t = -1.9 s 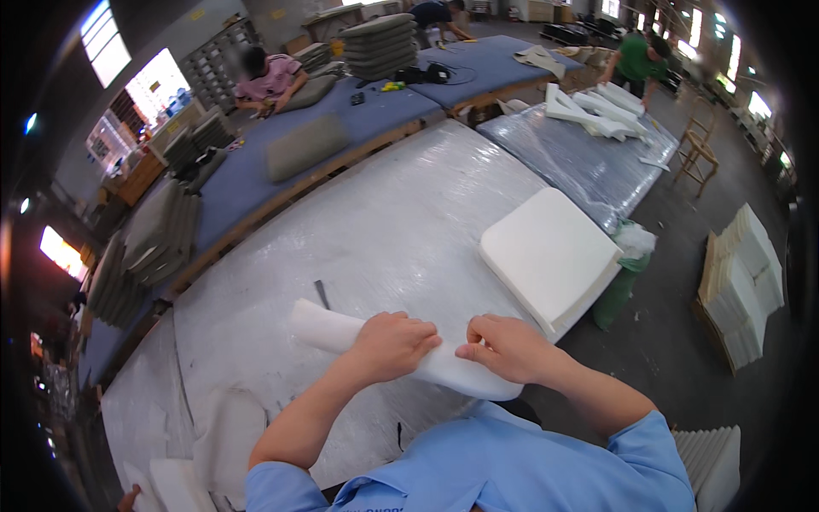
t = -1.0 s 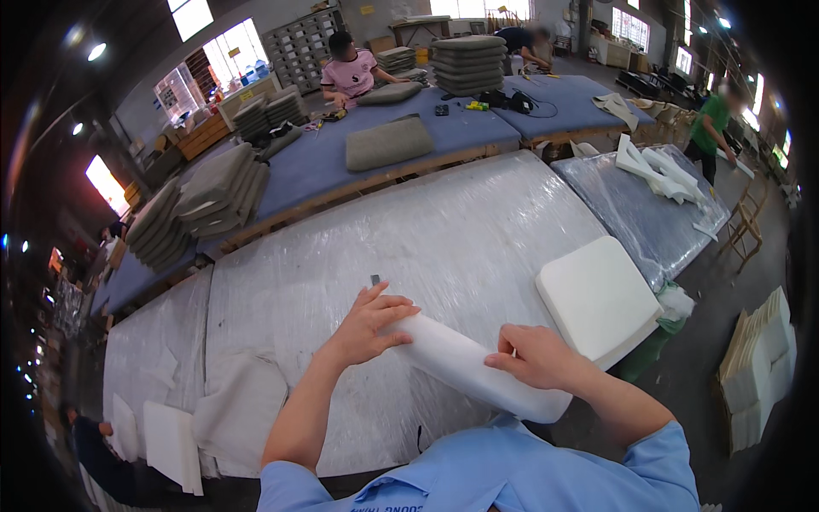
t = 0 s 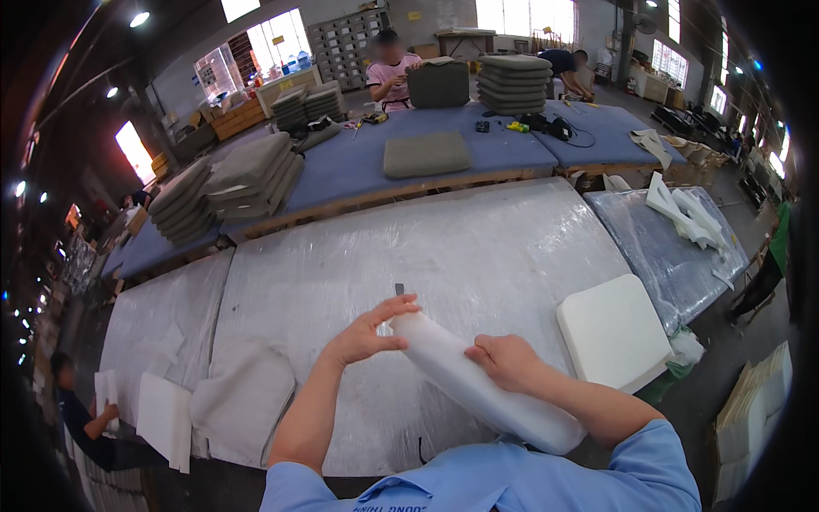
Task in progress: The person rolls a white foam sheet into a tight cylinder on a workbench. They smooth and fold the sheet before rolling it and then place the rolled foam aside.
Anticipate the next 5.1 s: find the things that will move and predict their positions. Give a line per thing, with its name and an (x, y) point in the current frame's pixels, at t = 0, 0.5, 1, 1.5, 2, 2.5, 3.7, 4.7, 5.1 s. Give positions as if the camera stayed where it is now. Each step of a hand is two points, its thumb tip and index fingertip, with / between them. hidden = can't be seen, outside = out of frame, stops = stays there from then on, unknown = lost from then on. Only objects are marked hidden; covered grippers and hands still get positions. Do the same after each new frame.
white foam cushion wrapped in batting: (484, 387) (495, 387) (492, 395) (495, 392) (500, 388) (490, 387) (521, 377) (513, 368) (503, 370)
left hand: (413, 340)/(421, 318) (433, 324)/(440, 312) (433, 311)/(437, 317) (475, 351)/(454, 309) (475, 323)/(473, 318) (464, 322)/(461, 314) (560, 399)/(562, 373) (573, 416)/(546, 378) (525, 377)/(493, 345)
right hand: (468, 352)/(482, 360) (441, 330)/(461, 332) (440, 331)/(445, 345) (456, 322)/(455, 347) (494, 352)/(494, 361) (515, 383)/(505, 367) (567, 402)/(561, 409) (534, 403)/(533, 409) (525, 383)/(523, 397)

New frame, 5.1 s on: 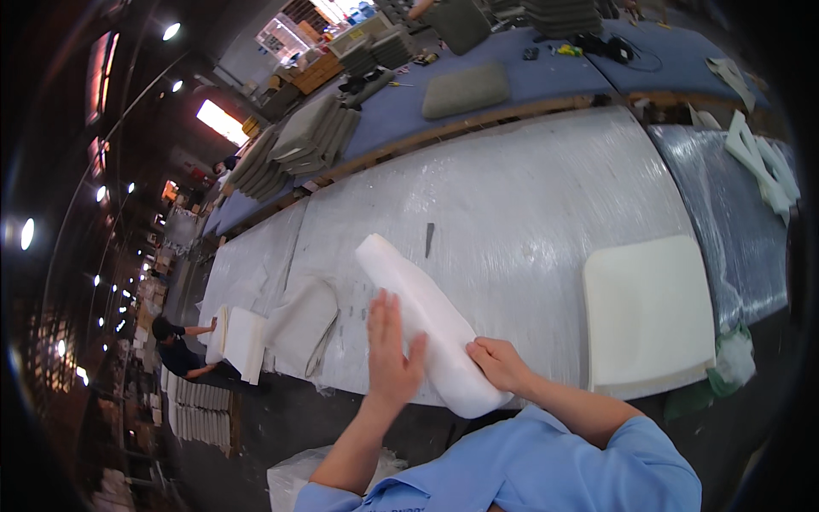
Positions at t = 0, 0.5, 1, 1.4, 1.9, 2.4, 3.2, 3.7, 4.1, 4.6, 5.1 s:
white foam cushion wrapped in batting: (430, 325) (431, 333) (436, 343) (437, 339) (428, 334) (426, 311) (457, 365) (459, 371) (436, 349) (414, 357) (388, 353)
left hand: (428, 338)/(403, 299) (387, 251)/(391, 239) (409, 235)/(409, 245) (410, 231)/(403, 238) (352, 276)/(348, 267) (464, 375)/(463, 362) (483, 379)/(489, 361) (459, 366)/(459, 369) (364, 284)/(385, 304) (310, 323)/(328, 313) (323, 349)/(320, 330)
right hand: (470, 344)/(474, 358) (459, 352)/(470, 367) (387, 273)/(409, 274) (408, 286)/(426, 294) (444, 302)/(451, 320) (463, 324)/(466, 335) (461, 324)/(453, 326) (529, 422)/(532, 390) (510, 401)/(515, 372) (504, 373)/(509, 353) (464, 368)/(466, 336)

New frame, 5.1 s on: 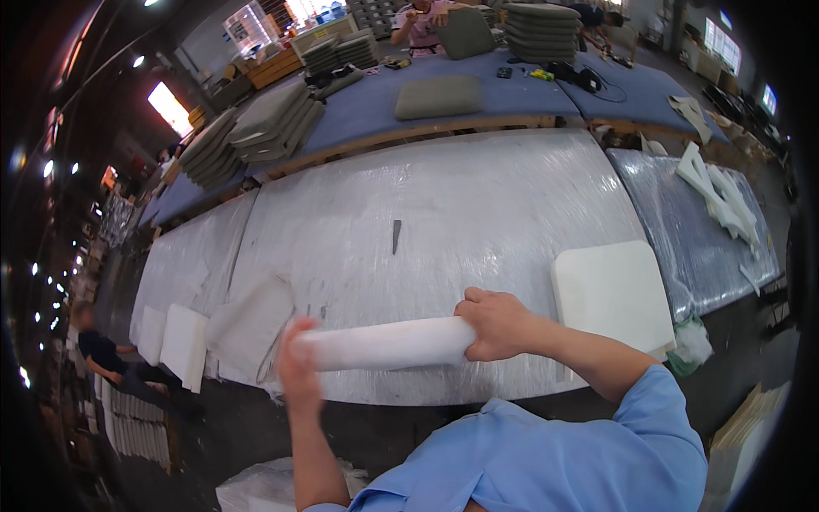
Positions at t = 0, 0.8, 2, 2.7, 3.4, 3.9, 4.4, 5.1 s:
white foam cushion wrapped in batting: (386, 344) (399, 347) (387, 353) (379, 359) (373, 356) (362, 364) (356, 369) (369, 365)
left hand: (308, 344)/(299, 322) (413, 336)/(405, 334) (374, 346)/(370, 333) (373, 337)/(370, 335) (355, 340)/(354, 340) (322, 362)/(326, 351) (308, 358)/(292, 328) (305, 351)/(290, 341)
right hand: (470, 352)/(466, 322) (463, 328)/(480, 319) (409, 345)/(418, 334) (395, 338)/(414, 335) (364, 330)/(386, 324) (362, 343)/(383, 340) (341, 356)/(360, 351) (311, 352)/(335, 352)

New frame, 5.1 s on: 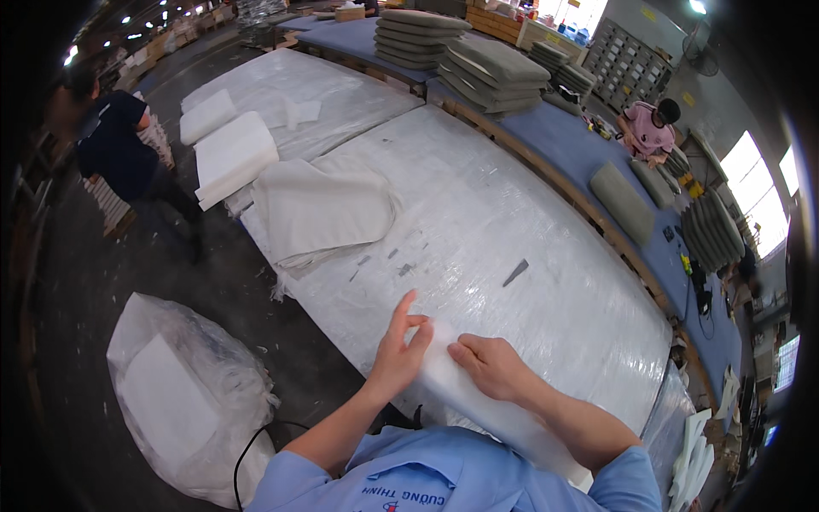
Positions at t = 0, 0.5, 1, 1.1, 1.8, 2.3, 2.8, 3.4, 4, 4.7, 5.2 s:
white foam cushion wrapped in batting: (493, 407) (494, 412) (493, 404) (492, 397) (488, 417) (471, 433) (487, 436) (538, 417) (543, 424) (531, 429) (537, 436)
left hand: (439, 337)/(417, 302) (467, 380)/(415, 324) (460, 382)/(427, 321) (449, 375)/(407, 319) (444, 383)/(427, 338) (415, 416)/(404, 359) (412, 380)/(416, 361) (528, 396)/(545, 364) (579, 378)/(563, 355) (568, 387)/(549, 382) (556, 409)/(544, 403)
right hand: (453, 349)/(464, 363) (434, 338)/(446, 363) (455, 333)/(450, 344) (455, 317)/(448, 334) (433, 331)/(432, 352) (440, 346)/(438, 355) (535, 373)/(529, 373) outside outside outside outside

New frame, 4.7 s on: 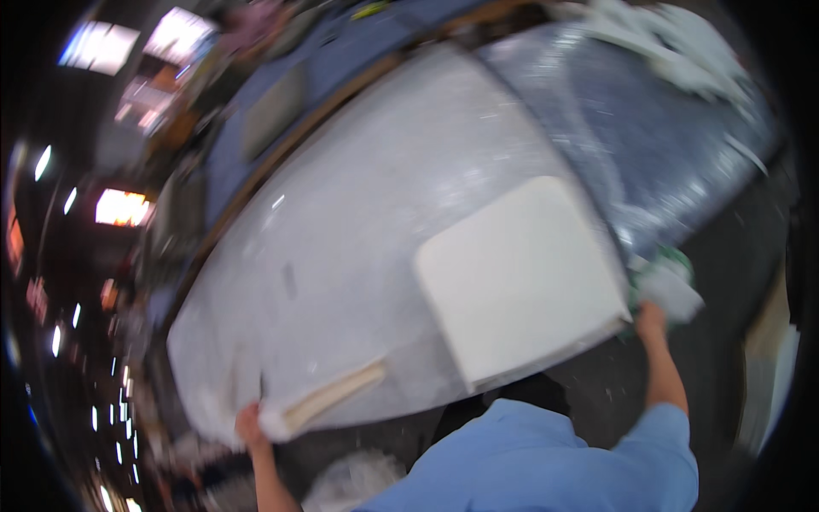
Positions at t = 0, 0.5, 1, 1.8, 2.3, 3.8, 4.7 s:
white foam cushion wrapped in batting: (314, 399) (284, 420) (260, 423) (267, 427) (269, 430) (275, 431) (284, 419)
left hand: (249, 390)/(259, 387) (255, 408)/(262, 404) (261, 411)/(262, 394) (275, 432)/(267, 421) (272, 428)/(268, 422) (267, 426)/(270, 424) (257, 412)/(262, 409)
right hand: (644, 315)/(642, 310) (646, 322)/(642, 310) (369, 391)/(360, 375) (297, 421)/(299, 418) (283, 423)/(291, 421) (276, 422)/(280, 417) (274, 403)/(289, 396)

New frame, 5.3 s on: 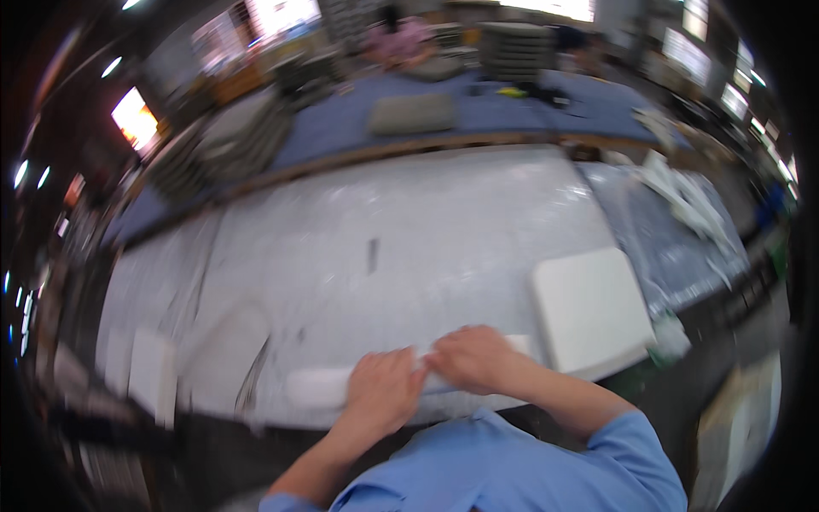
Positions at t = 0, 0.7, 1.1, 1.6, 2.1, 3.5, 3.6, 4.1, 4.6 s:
white foam cushion wrapped in batting: (412, 375) (384, 377) (395, 375) (417, 365) (400, 361) (409, 341) (425, 333) (497, 354) (459, 344)
left hand: (423, 372)/(416, 358) (335, 344)/(341, 333) (339, 360)/(342, 361) (321, 341)/(332, 361) (325, 325)/(333, 349) (272, 377)/(288, 361) (308, 398)/(328, 387) (388, 339)/(412, 331) (360, 324)/(355, 325)
right hand: (435, 357)/(451, 361) (448, 338)/(458, 343) (426, 347)/(435, 335) (343, 397)/(336, 343) (421, 337)/(417, 303) (448, 332)/(446, 290) (480, 324)/(482, 284) (559, 360)/(571, 325) (534, 324)/(536, 311)

